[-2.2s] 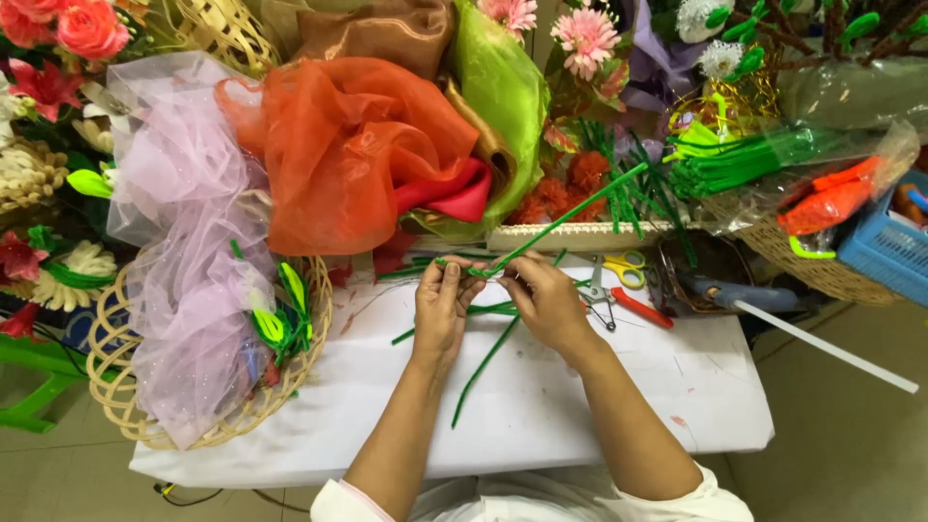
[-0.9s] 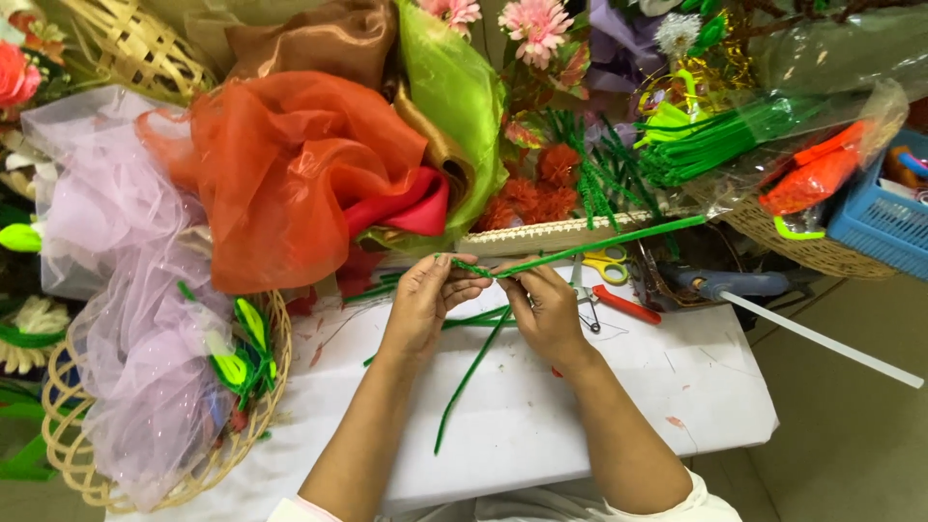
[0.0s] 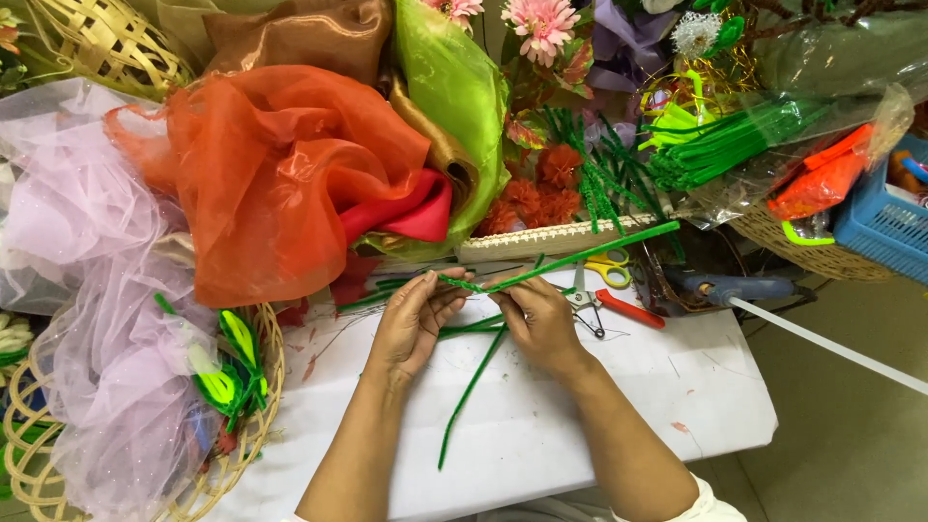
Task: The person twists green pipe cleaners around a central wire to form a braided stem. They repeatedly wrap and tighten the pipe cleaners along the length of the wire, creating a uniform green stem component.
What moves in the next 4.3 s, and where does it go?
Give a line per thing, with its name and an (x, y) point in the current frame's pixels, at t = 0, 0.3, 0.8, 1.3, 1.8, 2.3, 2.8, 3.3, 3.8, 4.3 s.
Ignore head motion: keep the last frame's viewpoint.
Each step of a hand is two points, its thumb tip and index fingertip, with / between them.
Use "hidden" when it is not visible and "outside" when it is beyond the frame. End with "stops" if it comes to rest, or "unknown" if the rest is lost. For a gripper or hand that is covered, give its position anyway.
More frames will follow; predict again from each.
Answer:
green pipe cleaner twisted on a wire: (502, 284) (501, 287) (500, 289) (497, 297) (498, 289) (489, 296) (482, 314) (480, 304) (475, 298) (483, 295)
left hand: (434, 273)/(459, 268) (434, 276)/(453, 269) (437, 273)/(460, 265) (462, 289)/(463, 273) (474, 292)/(475, 281) (464, 293)/(461, 295) (465, 294)/(462, 299) stops
right hand: (496, 291)/(486, 292) (496, 293)/(486, 296) (493, 294)/(485, 298) (482, 300)/(478, 307) (492, 292)/(484, 290) (497, 295)/(478, 292) (483, 311)/(477, 305) (483, 311)/(481, 296) (482, 304)/(474, 292) (488, 298)/(481, 276)

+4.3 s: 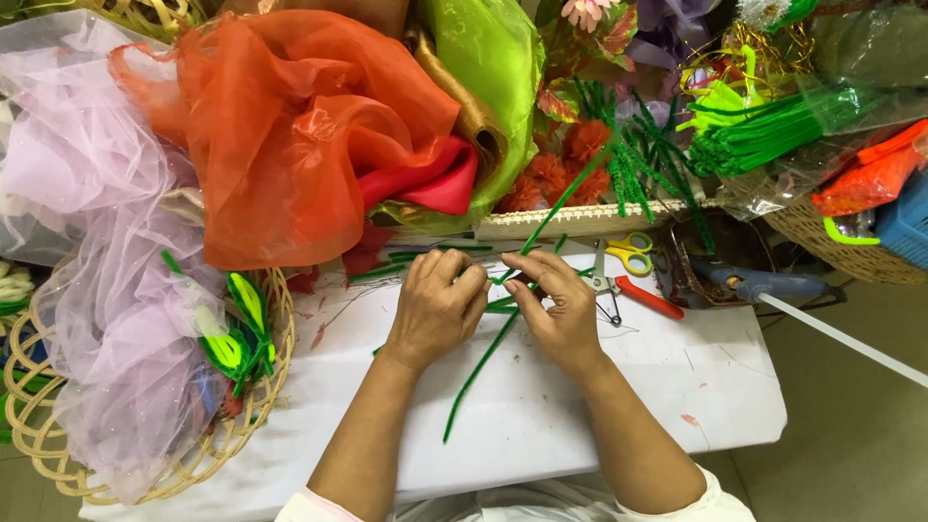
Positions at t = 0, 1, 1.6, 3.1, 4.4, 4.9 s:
green pipe cleaner twisted on a wire: (505, 276) (503, 276) (503, 278) (491, 305) (491, 301) (492, 295)
right hand: (510, 279)/(504, 256) (511, 277)/(499, 255) (515, 276)/(507, 256) (498, 291)/(503, 278) (501, 291)/(497, 285) (498, 296)/(489, 287)

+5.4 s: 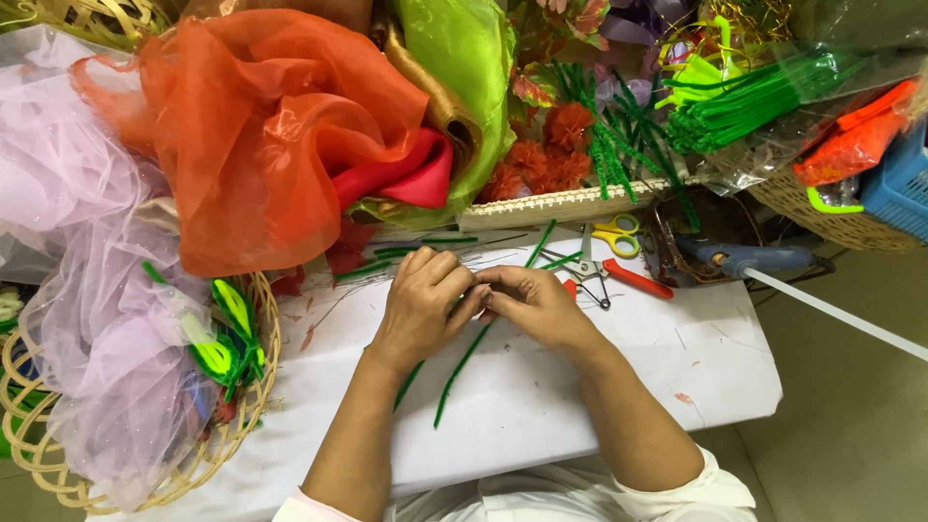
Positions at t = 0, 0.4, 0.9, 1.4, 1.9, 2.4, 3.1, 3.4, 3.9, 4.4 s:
green pipe cleaner twisted on a wire: (478, 296) (482, 293) (480, 290) (481, 291) (474, 280) (473, 269) (480, 264) (476, 271) stops
left hand: (483, 284)/(465, 291) (480, 282)/(464, 291) (479, 283)/(466, 288) (481, 287)/(467, 291) (470, 282)/(458, 289) (441, 254)/(451, 232) (447, 253)/(433, 226) (465, 261)/(473, 257) (462, 255)/(471, 256) (458, 258)/(468, 259)
right hand: (481, 300)/(464, 281) (488, 292)/(469, 269) (499, 283)/(473, 273) (500, 295)/(472, 278) (495, 286)/(479, 284) (501, 271)/(478, 270) (506, 269)/(482, 264) (497, 272)/(476, 273) (492, 271)/(483, 262) (490, 274)/(480, 269)

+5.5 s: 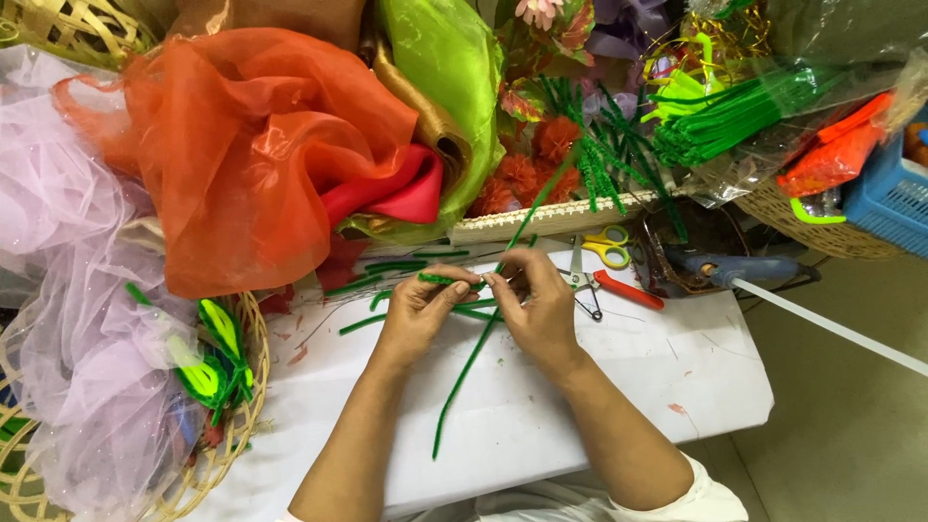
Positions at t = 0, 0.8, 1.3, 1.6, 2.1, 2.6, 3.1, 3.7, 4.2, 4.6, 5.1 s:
green pipe cleaner twisted on a wire: (481, 281) (471, 284) (466, 284) (466, 284) (478, 287) (473, 286) (468, 284) (493, 261) (492, 260) (492, 262) (470, 284)
long loose green pipe cleaner: (481, 342) (481, 342) (481, 342) (481, 342) (481, 342) (481, 342) (481, 342) (481, 342) (373, 329) (366, 317) (367, 316)
loose green pipe cleaner: (471, 304) (471, 304) (471, 304) (471, 304) (471, 304) (471, 304) (471, 304) (471, 304) (380, 305) (371, 285) (368, 279)
bent green pipe cleaner: (474, 315) (474, 315) (474, 315) (474, 315) (474, 315) (474, 315) (474, 315) (474, 315) (405, 269) (354, 316) (356, 312)
left hand: (469, 280)/(479, 275) (449, 270)/(459, 265) (448, 270)/(460, 266) (446, 268)/(456, 264) (460, 279)/(469, 274) (457, 280)/(468, 275) (457, 277)/(465, 270) (495, 396)/(496, 321) (456, 304)/(467, 288) (438, 301)/(453, 278) (447, 274)/(456, 287)
right hand: (490, 274)/(503, 257) (485, 295)/(476, 288) (478, 300)/(476, 286) (473, 295)/(472, 283) (490, 279)/(488, 284) (483, 276)/(485, 278) (474, 290)/(469, 286) (499, 264)/(493, 268) (500, 263)/(490, 269) (503, 265)/(494, 269) (479, 284)/(471, 284)

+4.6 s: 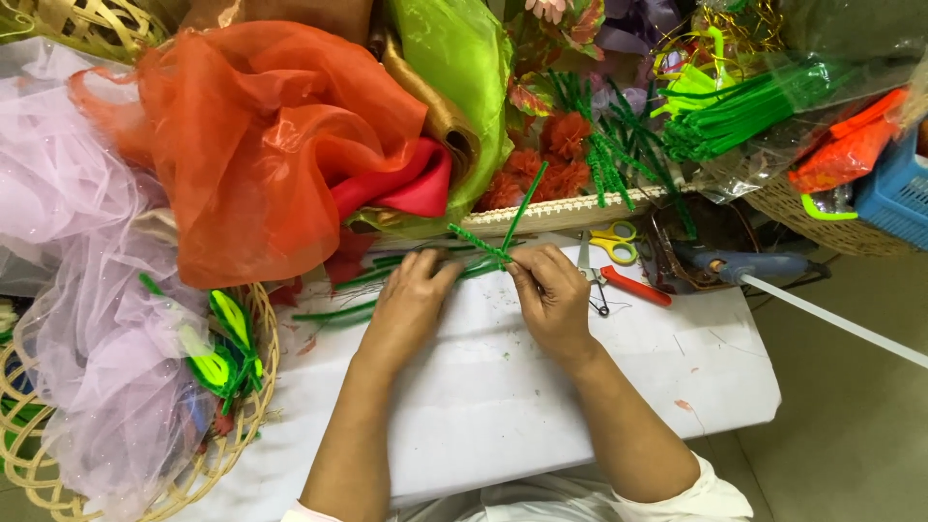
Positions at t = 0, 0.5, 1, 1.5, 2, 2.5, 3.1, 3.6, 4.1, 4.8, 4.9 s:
green pipe cleaner twisted on a wire: (500, 255) (477, 278) (477, 277) (479, 277) stops
left hand: (445, 294)/(461, 272) (455, 267)/(464, 280) (454, 267)/(463, 273) (457, 265)/(469, 274) (460, 265)/(472, 270) (474, 281)/(487, 285) (461, 270)/(475, 275) (462, 270)/(475, 278) (453, 264)/(467, 272) (468, 277)/(480, 282) (470, 278)/(481, 285)
right hand: (510, 258)/(502, 262) (487, 277)/(479, 277) (493, 279)/(477, 274) (490, 286)/(485, 277) (486, 291)/(481, 273) (498, 271)/(505, 277) (492, 280)/(486, 268) (502, 285)/(491, 289) (483, 295)/(480, 285) (497, 274)/(502, 277) (498, 275)/(515, 268)

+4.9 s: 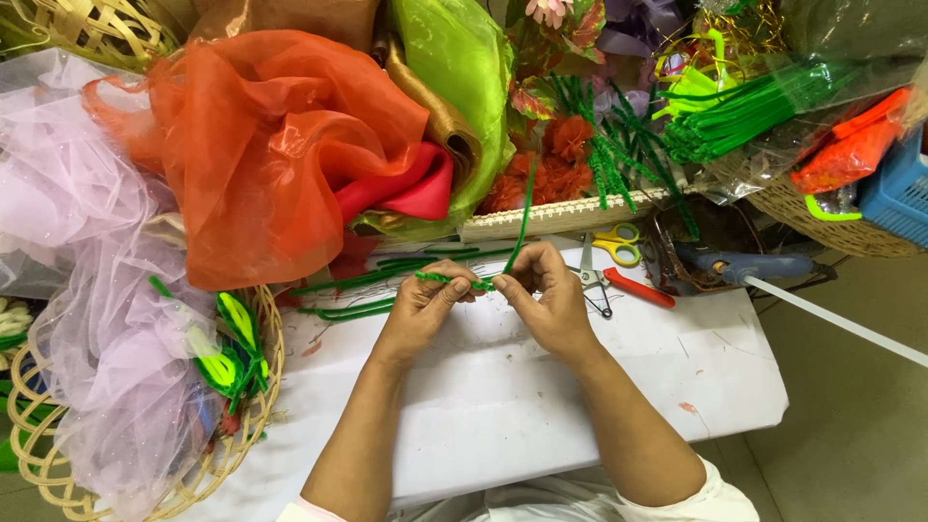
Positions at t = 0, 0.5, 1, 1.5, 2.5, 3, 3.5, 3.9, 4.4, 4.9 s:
green pipe cleaner twisted on a wire: (486, 284) (487, 282) (484, 285) (480, 282) (486, 291) (478, 280) (461, 256) (458, 264) (450, 261) (471, 256)
long loose green pipe cleaner: (377, 310) (377, 310) (377, 310) (377, 310) (377, 310) (377, 310) (445, 378) (421, 352) (343, 349) (360, 338)
bent green pipe cleaner: (367, 306) (367, 306) (367, 306) (367, 306) (367, 306) (367, 306) (367, 306) (412, 351) (384, 335) (355, 318)
left hand: (471, 280)/(483, 287) (465, 275)/(478, 282) (457, 268)/(472, 279) (453, 266)/(467, 274) (469, 283)/(483, 290) (444, 260)/(460, 272) (405, 247)/(420, 252) (402, 250)/(420, 259) (387, 251)/(406, 260) (412, 248)/(427, 253)
right hand: (500, 278)/(516, 270) (495, 273)/(494, 274) (497, 289)/(491, 289) (487, 292)/(485, 286) (496, 272)/(505, 276) (491, 277)/(486, 282) (431, 380)/(444, 359) (432, 367)/(434, 349) (430, 303)/(426, 297) (490, 287)/(487, 277)

